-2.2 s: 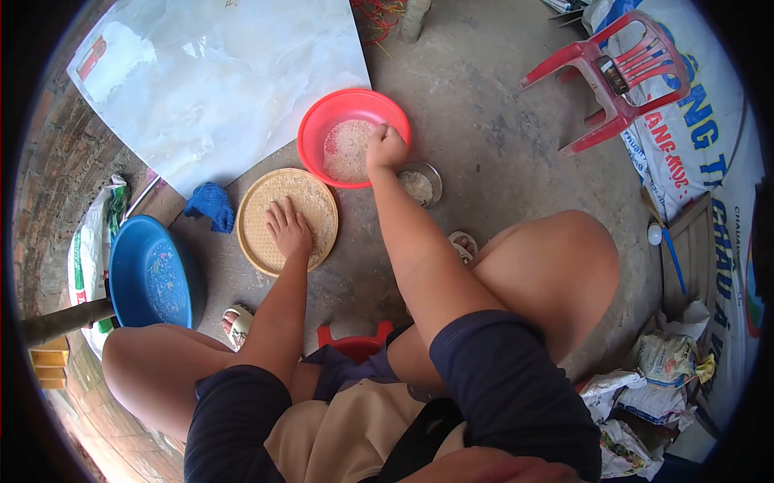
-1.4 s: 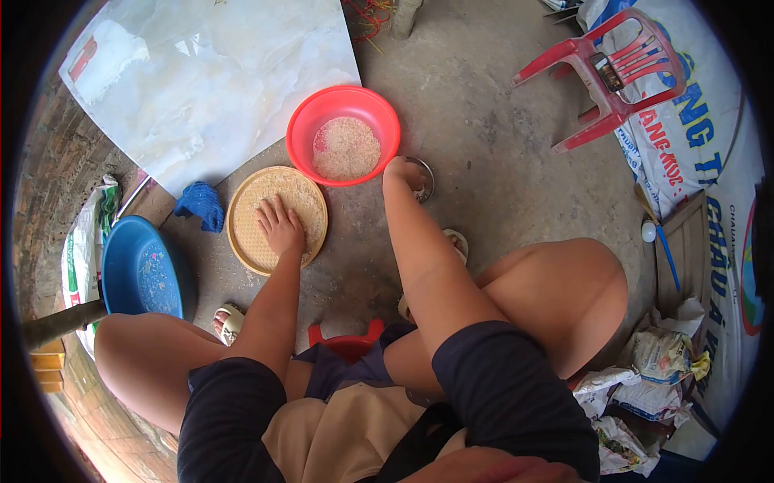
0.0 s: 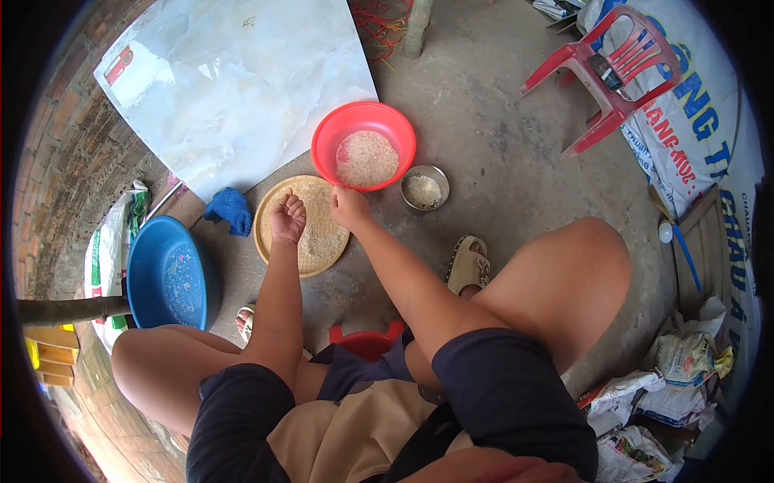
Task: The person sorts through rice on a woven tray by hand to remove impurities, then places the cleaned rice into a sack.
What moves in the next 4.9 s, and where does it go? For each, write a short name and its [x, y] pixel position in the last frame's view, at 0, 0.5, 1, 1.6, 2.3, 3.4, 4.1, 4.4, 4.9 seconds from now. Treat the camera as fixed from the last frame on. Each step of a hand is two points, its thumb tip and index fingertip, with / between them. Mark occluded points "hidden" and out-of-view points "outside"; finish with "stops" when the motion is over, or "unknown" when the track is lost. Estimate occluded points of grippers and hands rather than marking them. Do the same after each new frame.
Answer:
handful of rice grains: [291, 210] [308, 198] [327, 203] [358, 208] [401, 196] [318, 234] [302, 224] [288, 217] [282, 187]
left hand: [284, 193]/[288, 194] [309, 173]/[305, 194] [328, 185]/[323, 193] [321, 220]/[309, 204] [320, 221]/[310, 203] [335, 238]/[325, 220] [309, 215]/[310, 213] [284, 200]/[286, 202] [267, 171]/[269, 178]
right hand: [334, 198]/[337, 196] [327, 189]/[319, 202] [326, 184]/[319, 185] [343, 202]/[352, 206] [387, 185]/[394, 192] [353, 178]/[355, 167] [321, 207]/[321, 202] stops

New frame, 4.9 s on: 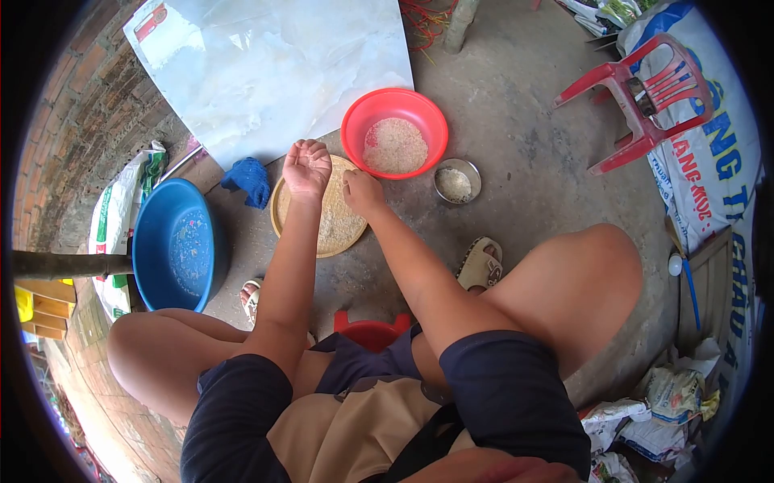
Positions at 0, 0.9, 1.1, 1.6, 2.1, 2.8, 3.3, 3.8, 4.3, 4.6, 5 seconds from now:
handful of rice grains: [308, 163] [324, 167] [318, 162] [315, 155] [329, 174] [353, 170] [451, 172] [457, 184] [455, 184] [337, 211] [338, 219]
left hand: [295, 145]/[297, 152] [312, 142]/[309, 159] [304, 136]/[303, 153] [310, 134]/[325, 141] [327, 146]/[325, 153] [341, 148]/[333, 141] [349, 213]/[336, 191] unknown
right hand: [348, 185]/[349, 182] [346, 187]/[349, 184] [346, 184]/[349, 183] [339, 163]/[332, 168] [327, 153]/[315, 153] [352, 152]/[340, 156] [453, 157]/[447, 163] [449, 171]/[450, 178] [446, 167]/[454, 171] [395, 146]/[396, 143] [356, 180]/[357, 177]

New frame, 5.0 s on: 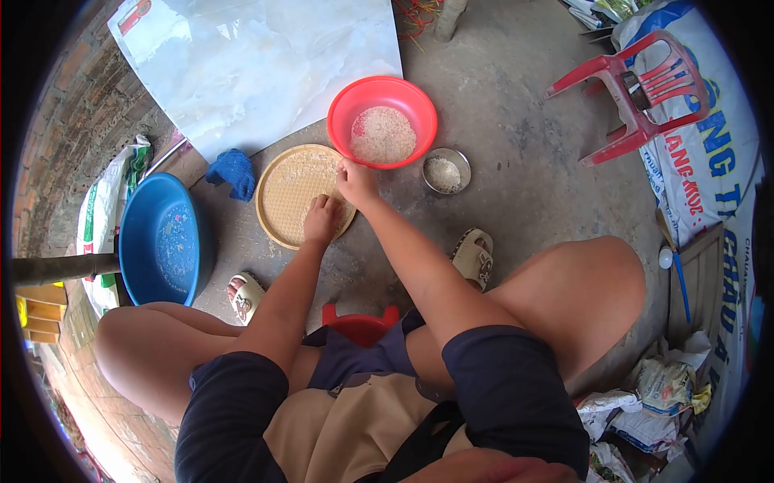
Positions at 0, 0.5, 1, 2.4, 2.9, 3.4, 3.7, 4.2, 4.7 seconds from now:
handful of rice grains: [324, 210] [319, 209] [309, 218] [302, 179] [307, 183] [321, 183] [324, 179] [349, 178] [393, 183]
left hand: [339, 209]/[337, 202] [336, 210]/[330, 199] [323, 214]/[321, 208] [296, 158]/[291, 172] [302, 159]/[307, 171] [321, 164]/[318, 176] [322, 160]/[321, 170] [319, 187]/[311, 175] [339, 206]/[325, 184]
right hand: [342, 170]/[343, 167] [348, 176]/[351, 176] [348, 179]/[350, 180] [318, 176]/[313, 185] [321, 166]/[306, 188] [317, 165]/[305, 170] [322, 165]/[313, 166] [343, 163]/[345, 173] [388, 165]/[388, 176]

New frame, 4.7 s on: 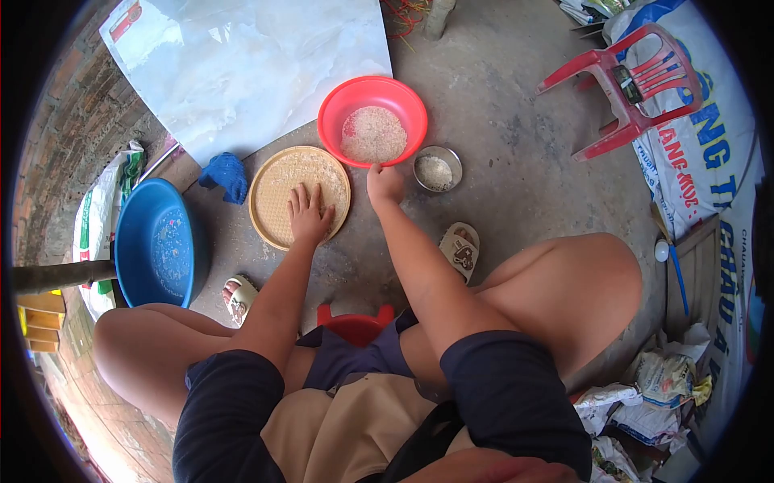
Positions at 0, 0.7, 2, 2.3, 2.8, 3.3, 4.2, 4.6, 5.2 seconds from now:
handful of rice grains: [385, 182] [437, 170] [296, 186] [303, 184] [320, 184] [332, 183] [430, 171] [329, 208] [308, 200]
left hand: [331, 207]/[316, 185] [340, 210]/[339, 197] [290, 167]/[287, 180] [299, 164]/[295, 177] [323, 167]/[321, 177] [317, 157]/[318, 165] [340, 206]/[336, 188] [343, 205]/[342, 201] [315, 182]/[321, 180]
right hand: [378, 164]/[379, 175] [435, 159]/[445, 164] [334, 162]/[336, 162] [319, 168]/[311, 179] [326, 165]/[310, 169] [328, 168]/[321, 175] [428, 155]/[432, 161] [402, 147]/[409, 143] [339, 151]/[340, 149]

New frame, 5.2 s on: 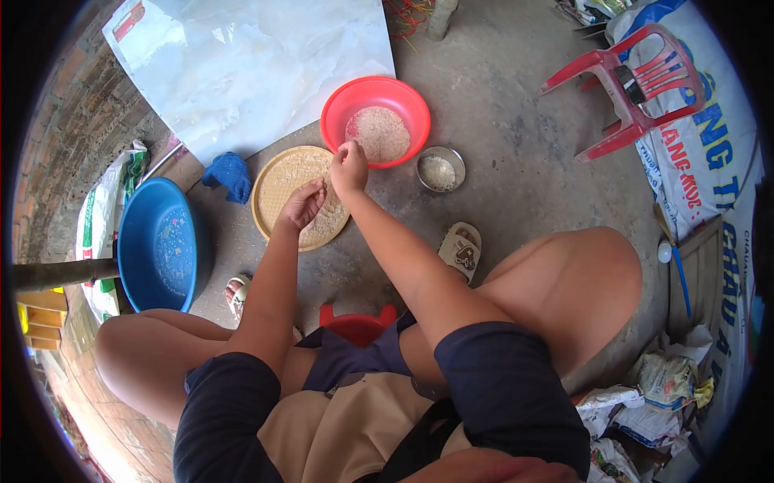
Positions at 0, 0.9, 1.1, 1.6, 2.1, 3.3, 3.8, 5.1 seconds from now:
handful of rice grains: [311, 199] [313, 177] [321, 181] [337, 177] [375, 149] [330, 206] [285, 184] [426, 128]
left hand: [318, 182]/[324, 180] [312, 147]/[318, 168] [322, 148]/[322, 164] [339, 157]/[332, 161] [311, 160]/[303, 154] [342, 202]/[342, 200] [277, 163]/[285, 161] [301, 190]/[305, 193]
right hand: [342, 151]/[343, 149] [319, 166]/[306, 173] [329, 158]/[313, 161] [330, 150]/[320, 151] [374, 130]/[363, 142] [404, 135]/[410, 132] [304, 157]/[295, 160] [399, 122]/[415, 132]

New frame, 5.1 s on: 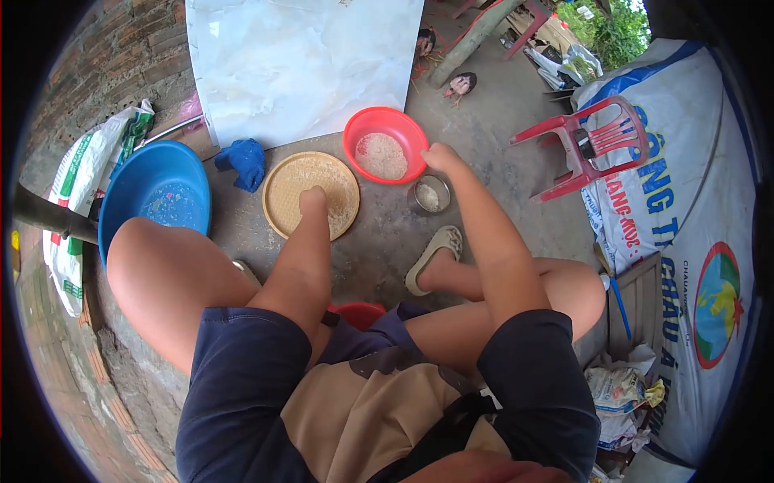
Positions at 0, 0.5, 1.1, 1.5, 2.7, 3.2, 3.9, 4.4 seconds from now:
handful of rice grains: [439, 157] [436, 188] [326, 210] [323, 212] [435, 191] [332, 215] [355, 175] [431, 178]
left hand: [318, 189]/[316, 194] [308, 196]/[306, 199] [338, 210]/[335, 198] [333, 207]/[332, 204] [343, 209]/[336, 194] [345, 212]/[342, 211] [360, 172]/[360, 169] [334, 201]/[323, 185]
right hand: [421, 148]/[429, 159] [430, 175]/[433, 182] [422, 174]/[427, 169] [367, 167]/[367, 163] [444, 177]/[438, 181] [412, 162]/[415, 159] [360, 157]/[347, 160] [435, 162]/[426, 168]

